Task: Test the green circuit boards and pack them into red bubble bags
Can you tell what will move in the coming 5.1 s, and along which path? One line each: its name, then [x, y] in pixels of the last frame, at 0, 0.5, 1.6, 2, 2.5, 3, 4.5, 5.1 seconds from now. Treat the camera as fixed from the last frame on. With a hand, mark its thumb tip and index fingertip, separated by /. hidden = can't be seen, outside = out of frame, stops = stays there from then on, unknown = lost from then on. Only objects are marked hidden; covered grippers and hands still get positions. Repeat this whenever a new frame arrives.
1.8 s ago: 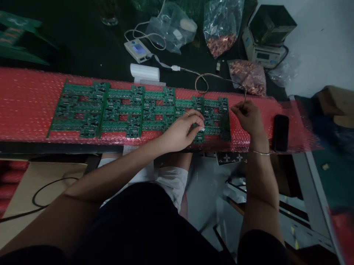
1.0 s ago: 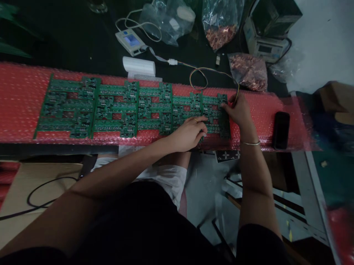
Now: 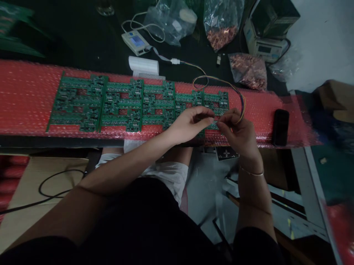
multicolored test probe cable: [217, 79] [218, 81] [213, 86] [213, 86] [211, 88] [211, 90] [216, 79] [210, 80]
left hand: [214, 120]/[216, 118] [217, 123]/[217, 128] [213, 122]/[213, 126] [211, 126]/[213, 130] [212, 126]/[213, 131] [212, 128]/[214, 131] [212, 135]/[213, 137] [211, 138]/[212, 136]
right hand: [218, 123]/[219, 125] [222, 125]/[222, 128] [219, 127]/[216, 122] [219, 128]/[216, 124] [219, 130]/[218, 130] [221, 131]/[218, 127] [230, 127]/[229, 127] [227, 128]/[226, 130]

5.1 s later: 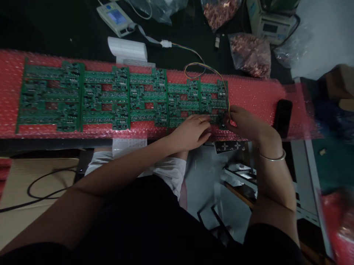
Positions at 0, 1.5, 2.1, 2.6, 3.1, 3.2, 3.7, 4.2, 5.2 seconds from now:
multicolored test probe cable: [207, 67] [223, 79] [220, 61] [198, 49] [198, 46] [200, 44] [210, 53] [211, 63] [205, 64]
left hand: [209, 134]/[209, 132] [208, 115]/[210, 115] [206, 114]/[217, 109] [204, 129]/[207, 114] [204, 130]/[206, 114] [205, 127]/[206, 111] [212, 125]/[211, 103] [225, 117]/[221, 101] [212, 145]/[215, 121]
right hand: [226, 122]/[225, 124] [247, 120]/[244, 117] [218, 109]/[219, 109] [208, 99]/[213, 99] [205, 98]/[211, 96] [207, 97]/[214, 89] [240, 85]/[236, 86] [237, 87]/[237, 85] [223, 75]/[227, 82]

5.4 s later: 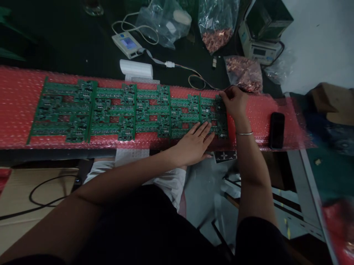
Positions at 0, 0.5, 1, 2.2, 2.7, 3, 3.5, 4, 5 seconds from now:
multicolored test probe cable: [204, 81] [204, 81] [204, 81] [209, 79] [209, 79] [209, 78] [205, 75] [196, 74] [195, 79]
right hand: [218, 90]/[224, 97] [217, 92]/[221, 97] [217, 91]/[220, 97] [221, 122]/[224, 126] [221, 121]/[224, 124] [221, 120]/[224, 124] [221, 121]/[220, 120] [214, 119]/[211, 118] [212, 118]/[212, 115]

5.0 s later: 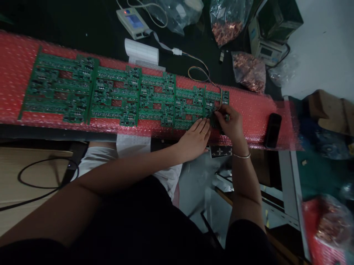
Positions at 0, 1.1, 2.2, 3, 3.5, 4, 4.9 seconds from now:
left hand: [207, 149]/[209, 129] [186, 165]/[190, 146] [130, 148]/[133, 146] [132, 147]/[133, 144] [134, 147]/[135, 145] [131, 147]/[133, 149] [194, 95]/[193, 98]
right hand: [216, 112]/[215, 110] [200, 82]/[200, 85] [201, 87]/[202, 89] [198, 87]/[201, 89] [202, 90]/[203, 89] [201, 90]/[202, 89] [205, 81]/[204, 84]

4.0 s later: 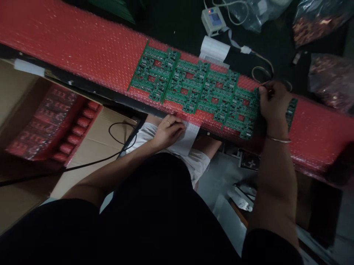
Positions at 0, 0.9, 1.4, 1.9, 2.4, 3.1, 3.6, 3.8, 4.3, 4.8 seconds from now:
multicolored test probe cable: [265, 75] [269, 70] [271, 71] [282, 70] stops
left hand: [182, 129]/[184, 131] [250, 95]/[247, 98] [243, 105]/[248, 105] [238, 108]/[256, 100] [189, 132]/[191, 131] [187, 130]/[188, 128] [187, 130]/[189, 130] [186, 129]/[189, 129] [181, 135]/[190, 132] [183, 130]/[185, 131]
right hand: [260, 90]/[261, 90] [272, 81]/[267, 85] [279, 81]/[272, 86] [252, 119]/[251, 122] [251, 119]/[251, 119] [250, 119]/[251, 121] [252, 121]/[252, 121] [252, 120]/[252, 121] stops

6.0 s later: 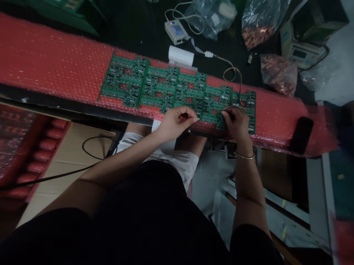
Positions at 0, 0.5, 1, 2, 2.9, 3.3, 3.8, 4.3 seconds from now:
multicolored test probe cable: [237, 69] [239, 70] [240, 70] [239, 69] [224, 65] [227, 66] [225, 65] [228, 63]
left hand: [198, 119]/[195, 120] [216, 122]/[224, 118] [217, 121]/[224, 116] [218, 130]/[220, 128] [178, 122]/[185, 110] [172, 134]/[173, 132] [168, 134]/[170, 135] [190, 100]/[194, 104]
right hand: [222, 111]/[223, 114] [223, 112]/[223, 112] [225, 112]/[223, 114] [222, 111]/[223, 113] [214, 108]/[210, 107] [213, 107]/[213, 106] [213, 107]/[213, 107] [219, 105]/[218, 103]

